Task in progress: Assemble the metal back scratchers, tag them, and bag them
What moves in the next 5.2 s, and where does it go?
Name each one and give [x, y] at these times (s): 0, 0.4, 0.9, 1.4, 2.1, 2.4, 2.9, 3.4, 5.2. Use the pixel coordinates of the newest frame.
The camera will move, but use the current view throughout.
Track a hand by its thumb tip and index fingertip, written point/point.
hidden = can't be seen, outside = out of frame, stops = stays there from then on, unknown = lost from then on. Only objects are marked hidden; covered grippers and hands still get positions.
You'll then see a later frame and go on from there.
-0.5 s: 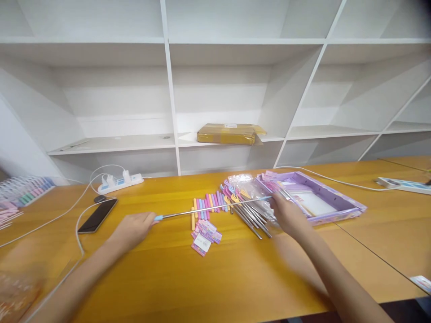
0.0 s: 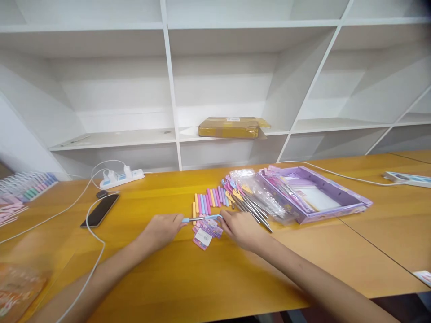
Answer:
blue telescopic back scratcher: [197, 219] [192, 216] [216, 212] [224, 215] [208, 201] [203, 210] [203, 217] [204, 224] [233, 212]
left hand: [183, 223]/[176, 225] [174, 219]/[167, 221] [127, 220]/[121, 227] [137, 223]/[131, 227] [165, 214]/[161, 220] [187, 219]/[184, 224] [185, 223]/[181, 228] [186, 229]/[182, 230] unknown
right hand: [222, 218]/[227, 223] [226, 215]/[232, 221] [309, 211]/[317, 217] [317, 212]/[328, 221] [263, 193]/[264, 200] [228, 208]/[229, 211] [230, 214]/[236, 221] [231, 224]/[238, 231] [330, 210]/[341, 217]

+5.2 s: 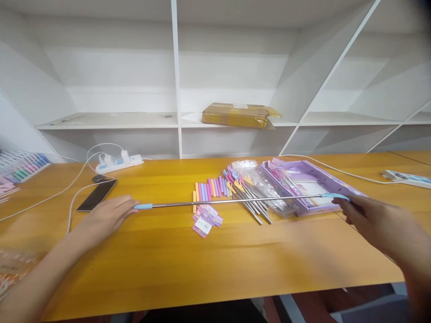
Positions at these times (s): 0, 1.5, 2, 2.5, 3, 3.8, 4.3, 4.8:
blue telescopic back scratcher: [232, 201] [195, 194] [198, 192] [203, 197] [204, 202] [207, 210] stops
clear plastic bag: hidden [264, 179] [250, 157] [199, 205] [194, 214] [153, 192] [163, 194] [170, 197]
right hand: [333, 203]/[343, 211] [268, 183]/[269, 184] [253, 169]/[252, 172] [207, 203]/[209, 203] [202, 209]/[203, 212] [211, 210]/[216, 220] [212, 207]/[215, 220] [212, 209]/[212, 223]

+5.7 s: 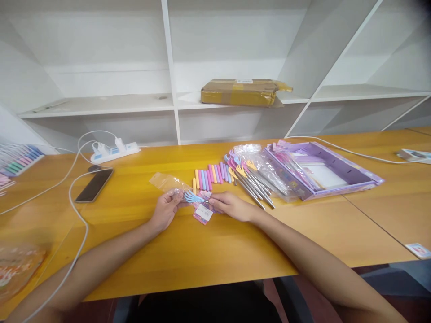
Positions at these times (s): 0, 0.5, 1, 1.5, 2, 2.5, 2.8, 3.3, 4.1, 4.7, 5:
blue telescopic back scratcher: [207, 202] [209, 197] [207, 202] [208, 201] [209, 202] [207, 202] [207, 197] [207, 199] [191, 195] [179, 194] [170, 197]
clear plastic bag: [174, 188] [174, 188] [175, 191] [170, 191] [173, 190] [172, 193] [167, 189] [173, 191] [176, 193] [167, 189] [165, 192]
left hand: [182, 193]/[186, 195] [181, 191]/[184, 192] [186, 197]/[191, 197] [181, 190]/[183, 194] [186, 196]/[187, 197] [191, 199]/[192, 200] [183, 191]/[184, 190] [186, 195]/[188, 196] [183, 192]/[186, 193] [183, 192]/[187, 194] [195, 211]/[200, 209]
right hand: [209, 201]/[213, 211] [211, 197]/[218, 206] [208, 201]/[215, 210] [211, 200]/[216, 208] [212, 200]/[219, 210] [207, 201]/[214, 210] [208, 200]/[214, 207] [207, 202]/[211, 210] [211, 201]/[216, 210] [207, 207]/[208, 202] [199, 218]/[202, 207]

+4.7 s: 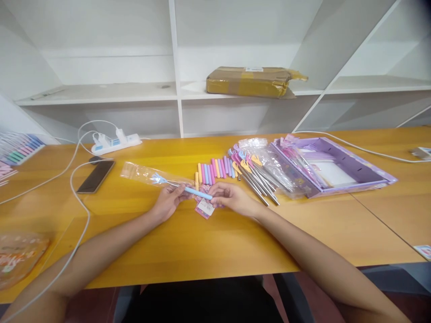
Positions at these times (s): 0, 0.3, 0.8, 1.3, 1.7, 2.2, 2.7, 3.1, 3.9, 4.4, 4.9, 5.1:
blue telescopic back scratcher: [181, 188] [172, 190] [177, 183] [178, 185] [181, 185] [181, 187] [184, 189] [185, 188] [200, 222] [199, 253] stops
clear plastic bag: [168, 182] [167, 185] [176, 182] [174, 180] [177, 179] [177, 181] [180, 183] [180, 183] [199, 220] [199, 250] stops
purple paper tag: hidden hidden hidden hidden hidden hidden hidden hidden [213, 192] [214, 192] [211, 187] [197, 210]
left hand: [185, 186]/[189, 188] [198, 205]/[202, 203] [197, 201]/[200, 203] [201, 209]/[204, 203] [203, 217]/[204, 211] [202, 214]/[204, 214] [202, 216]/[203, 217] [202, 215]/[204, 217] [196, 210]/[200, 209] [185, 188]/[193, 202] [185, 187]/[193, 202] [186, 189]/[197, 198]
right hand: [210, 201]/[210, 197] [202, 212]/[204, 202] [212, 198]/[204, 195] [207, 215]/[203, 214] [203, 212]/[204, 211] [203, 210]/[208, 206] [202, 214]/[214, 216] [205, 207]/[209, 216] [202, 222]/[205, 221] [217, 195]/[222, 192] [216, 188]/[220, 193] [206, 208]/[203, 208]

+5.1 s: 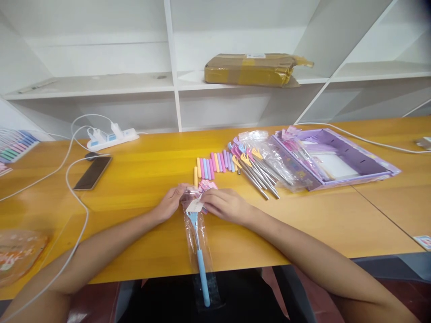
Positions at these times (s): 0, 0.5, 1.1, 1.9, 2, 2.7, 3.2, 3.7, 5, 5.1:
purple paper tag: [196, 205] [201, 190] [200, 189] [197, 192] [197, 193] [200, 191] [202, 192] [197, 195] stops
left hand: [184, 184]/[195, 193] [198, 198]/[204, 192] [196, 196]/[203, 194] [197, 196]/[203, 194] [197, 196]/[204, 194] [197, 200]/[199, 186] [196, 196]/[197, 182] [197, 199]/[200, 196] [198, 200]/[199, 200] [198, 198]/[198, 201]
right hand: [204, 204]/[202, 203] [208, 189]/[205, 187] [208, 189]/[201, 182] [208, 194]/[199, 188] [208, 196]/[198, 190] [211, 194]/[198, 184] [213, 193]/[199, 184] [213, 202]/[202, 204] [209, 199]/[199, 194] [208, 201]/[198, 195]

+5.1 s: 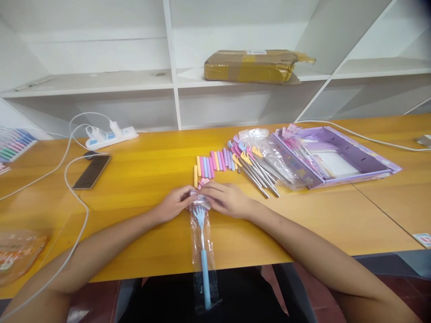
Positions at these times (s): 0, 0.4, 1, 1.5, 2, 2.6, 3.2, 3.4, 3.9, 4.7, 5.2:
blue telescopic back scratcher: [203, 250] [204, 251] [201, 223] [272, 137] [306, 149] [311, 156] stops
clear plastic bag: [204, 248] [204, 248] [200, 221] [270, 132] [304, 148] [309, 154] stops
purple paper tag: [199, 196] [199, 195] [184, 176] [267, 85] [283, 127] [288, 127] stops
yellow handle grip: [196, 176] [196, 176] [196, 176] [196, 176] [196, 176] [193, 175] [180, 178] [178, 179] [187, 188] [185, 190] [183, 191]
metal back scratcher with yellow claw: hidden hidden hidden hidden hidden [253, 173] [251, 171] [248, 175] [225, 173] [222, 177] [221, 179]
left hand: [198, 197]/[198, 200] [198, 200]/[195, 202] [191, 188]/[190, 179] [186, 184]/[193, 178] [185, 182]/[192, 183] [189, 187]/[195, 183] [179, 184]/[186, 177] [178, 184]/[181, 170] [190, 191]/[196, 187] [190, 191]/[193, 189] [190, 192]/[191, 191]
right hand: [208, 199]/[198, 194] [203, 200]/[197, 193] [203, 209]/[198, 194] [268, 141]/[265, 130] [308, 151]/[304, 146] [242, 164]/[247, 169] [244, 167]/[248, 172] [242, 157]/[246, 168] [234, 158]/[231, 171] [233, 163]/[226, 177] [233, 165]/[221, 179]

